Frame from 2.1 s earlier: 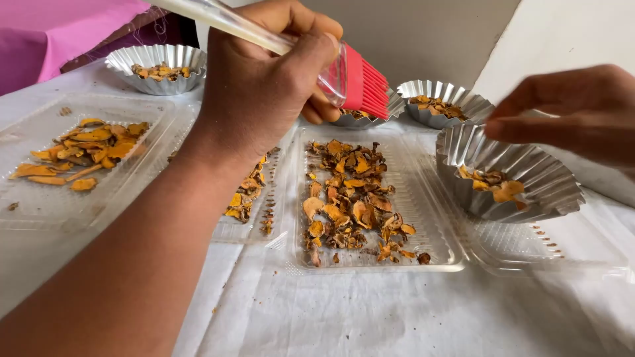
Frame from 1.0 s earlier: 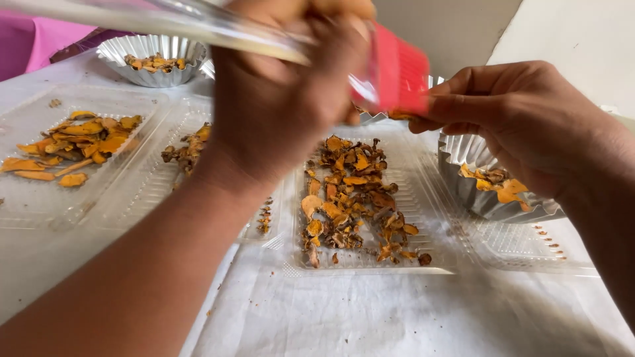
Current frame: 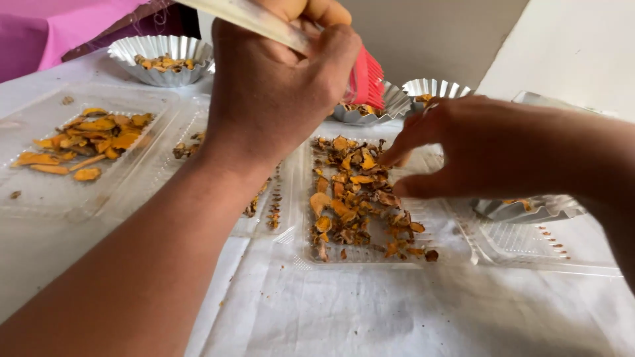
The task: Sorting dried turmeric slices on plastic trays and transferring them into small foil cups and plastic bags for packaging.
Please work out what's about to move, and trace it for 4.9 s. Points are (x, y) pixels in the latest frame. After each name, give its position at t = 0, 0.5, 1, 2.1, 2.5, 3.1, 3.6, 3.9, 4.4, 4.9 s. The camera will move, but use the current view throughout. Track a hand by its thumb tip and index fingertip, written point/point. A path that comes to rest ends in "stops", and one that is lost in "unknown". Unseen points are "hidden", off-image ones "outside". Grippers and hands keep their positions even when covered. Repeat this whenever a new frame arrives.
red silicone brush with clear handle: (298, 40) (295, 31) (316, 57) (293, 42) (314, 58) (314, 61) (288, 76) (269, 65) (243, 62) (253, 67)
pinch of dried turmeric slices: (385, 196) (425, 119) (452, 95) hidden hidden hidden hidden hidden hidden hidden
pinch of dried turmeric slices: hidden hidden hidden (424, 107) (425, 82) hidden hidden hidden hidden hidden
pinch of dried turmeric slices: hidden hidden hidden hidden hidden (324, 208) (331, 211) (355, 152) (407, 104) (479, 71)
left hand: (334, 34)/(334, 59) outside/(336, 42) (360, 61)/(357, 86) (353, 37)/(366, 39) (364, 65)/(369, 83) (345, 98)/(357, 104) (333, 97)/(345, 106) (331, 69)/(338, 71) (320, 40)/(338, 49) (327, 62)/(337, 77)
right hand: (400, 194)/(385, 171) (425, 120)/(420, 123) (465, 97)/(450, 107) (409, 118)/(408, 136) (448, 81)/(422, 86) (446, 115)/(462, 136) (346, 223)/(342, 218) (360, 160)/(351, 160) (407, 105)/(392, 107) (494, 75)/(479, 60)

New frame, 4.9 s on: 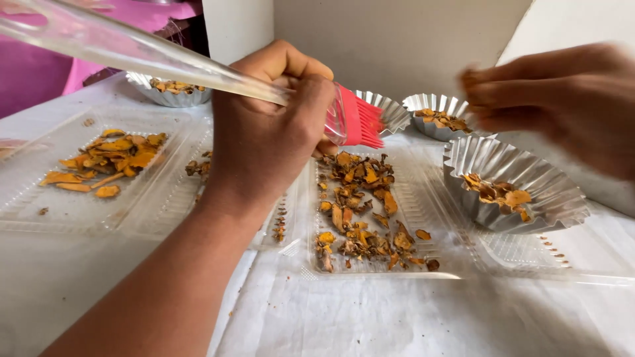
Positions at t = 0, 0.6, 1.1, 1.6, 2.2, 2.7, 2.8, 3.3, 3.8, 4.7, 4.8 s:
red silicone brush with clear handle: (258, 89) (250, 82) (251, 83) (268, 93) (253, 81) (250, 83) (256, 88) (249, 81) (241, 76) (251, 80) (250, 81)
pinch of dried turmeric slices: hidden (372, 170) (379, 160) (405, 108) hidden hidden hidden hidden hidden hidden hidden
pinch of dried turmeric slices: hidden hidden hidden hidden hidden (386, 132) (403, 106) (481, 96) hidden hidden hidden
left hand: (325, 83)/(334, 96) (311, 70)/(320, 86) (313, 74)/(323, 86) (340, 98)/(344, 111) (314, 80)/(321, 90) (318, 69)/(328, 79) (333, 71)/(340, 85) (319, 67)/(324, 77) (305, 61)/(314, 67) (310, 79)/(320, 86) (313, 80)/(320, 87)
right hand: (484, 88)/(471, 74) (391, 171)/(379, 149) (385, 158)/(377, 154) (421, 100)/(405, 106) (416, 140)/(406, 129) (391, 147)/(382, 135) (412, 116)/(387, 103) (492, 107)/(479, 96) (351, 210)/(349, 159) (374, 196)/(379, 202) (374, 191)/(385, 194)

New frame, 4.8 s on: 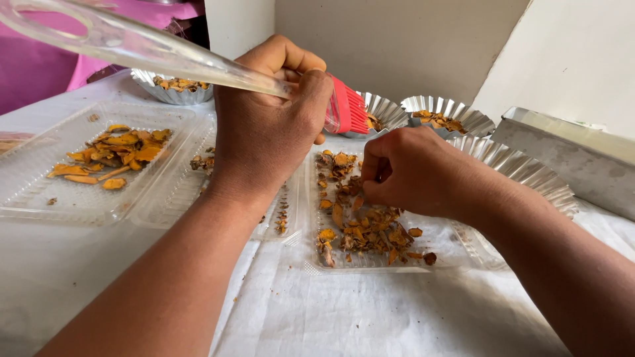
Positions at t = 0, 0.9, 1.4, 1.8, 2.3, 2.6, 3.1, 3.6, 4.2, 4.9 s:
red silicone brush with clear handle: (256, 81) (264, 80) (254, 82) (261, 82) (260, 81) (274, 89) (255, 85) (237, 76) (238, 75) (246, 78)
pinch of dried turmeric slices: (359, 196) (505, 176) hidden hidden hidden hidden hidden hidden hidden hidden
pinch of dried turmeric slices: hidden hidden (380, 221) (380, 218) (372, 198) (416, 117) (508, 125) hidden hidden hidden
left hand: (316, 81)/(322, 88) (322, 79)/(329, 85) (314, 80)/(321, 92) (317, 83)/(322, 97) (319, 85)/(325, 96) (347, 95)/(351, 111) (320, 78)/(328, 94) (294, 67)/(305, 83) (295, 69)/(307, 85) (308, 74)/(316, 87)
right hand: (372, 190)/(382, 193) (511, 167)/(501, 161) (374, 255)/(361, 208) (387, 215)/(378, 221) (380, 200)/(369, 203) (420, 116)/(403, 114) (521, 119)/(511, 113) (395, 145)/(388, 134) (362, 196)/(354, 194) (369, 180)/(359, 188)

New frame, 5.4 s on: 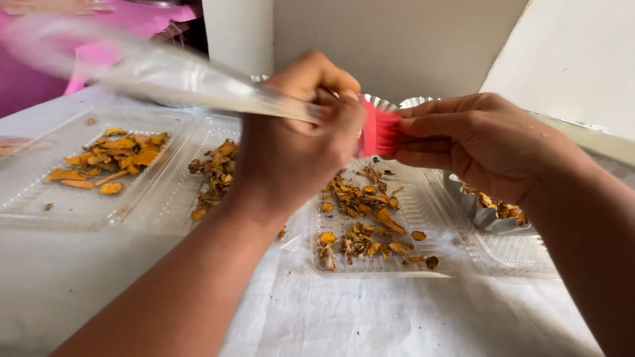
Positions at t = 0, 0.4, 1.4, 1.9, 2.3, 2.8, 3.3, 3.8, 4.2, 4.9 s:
red silicone brush with clear handle: (276, 104) (265, 86) (257, 78) (281, 91) (272, 89) (272, 88) (271, 86) (282, 91) (279, 87) (265, 78)
pinch of dried turmeric slices: hidden hidden (367, 187) (404, 115) (481, 174) hidden hidden hidden hidden hidden
pinch of dried turmeric slices: hidden hidden hidden hidden hidden (380, 217) (358, 209) (416, 120) (482, 168) hidden
left hand: (353, 98)/(355, 110) (321, 84)/(322, 100) (320, 80)/(323, 97) (346, 109)/(344, 131) (333, 94)/(336, 111) (327, 98)/(332, 113) (330, 95)/(333, 108) (346, 102)/(350, 114) (337, 96)/(341, 108) (326, 77)/(326, 94)
right hand: (405, 126)/(389, 124) (467, 135)/(473, 118) (377, 200)/(371, 193) (413, 128)/(404, 129) (501, 168)/(504, 157) (399, 246)/(343, 202) (359, 204)/(356, 203) (423, 115)/(415, 108) (496, 151)/(506, 154) (400, 277)/(415, 261)

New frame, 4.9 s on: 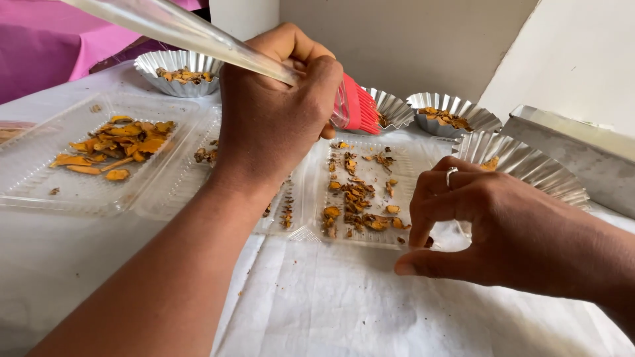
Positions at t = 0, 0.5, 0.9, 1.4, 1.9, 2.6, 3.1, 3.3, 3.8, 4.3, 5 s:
red silicone brush with clear handle: (268, 67) (232, 56) (236, 59) (238, 58) (241, 58) (245, 59) (247, 57) (247, 59) (267, 71) (250, 59) (288, 78)
pinch of dried turmeric slices: hidden hidden hidden hidden hidden (368, 194) (367, 191) (361, 200) (404, 102) (498, 118) hidden
left hand: (330, 68)/(330, 86) (286, 48)/(295, 65) (292, 54)/(301, 70) (294, 56)/(300, 72) (297, 54)/(304, 67) (299, 57)/(306, 68) (300, 59)/(310, 70) (305, 59)/(311, 71) (340, 77)/(341, 89) (317, 54)/(323, 72) (321, 107)/(314, 130)
right hand: (401, 273)/(415, 257) (344, 238)/(333, 146) (326, 220)/(339, 173) (324, 223)/(325, 163) (380, 197)/(374, 173) (368, 182)/(368, 162) (366, 209)/(353, 195) (373, 198)/(358, 210) (421, 105)/(404, 97) (508, 117)/(495, 112) (389, 149)/(377, 145)

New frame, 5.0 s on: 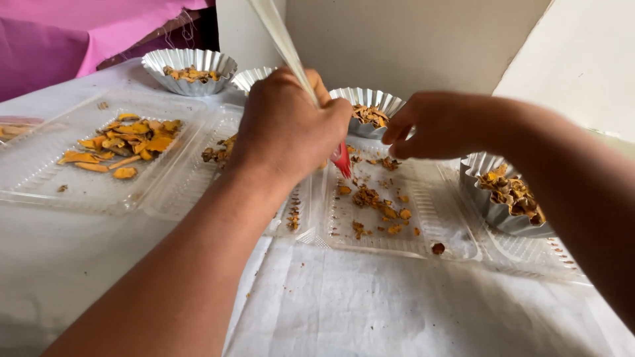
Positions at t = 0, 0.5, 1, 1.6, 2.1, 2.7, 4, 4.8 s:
red silicone brush with clear handle: (301, 79) (306, 91) (309, 90) (308, 90) (311, 92) (274, 66) (271, 62) (277, 63)
pinch of dried turmeric slices: hidden hidden hidden (377, 198) (371, 197) (421, 129) hidden hidden
left hand: (333, 109)/(325, 131) (327, 125)/(322, 134) (333, 130)/(320, 131) (325, 121)/(318, 131) (327, 124)/(316, 140) (348, 64)/(354, 80) (322, 65)/(327, 84) (324, 68)/(326, 86)
right hand: (397, 151)/(385, 147) (370, 154)/(348, 146) (371, 162)/(356, 148) (399, 235)/(378, 184) (377, 211)/(356, 200) (430, 122)/(419, 118) (342, 228)/(337, 215) (382, 212)/(378, 180)

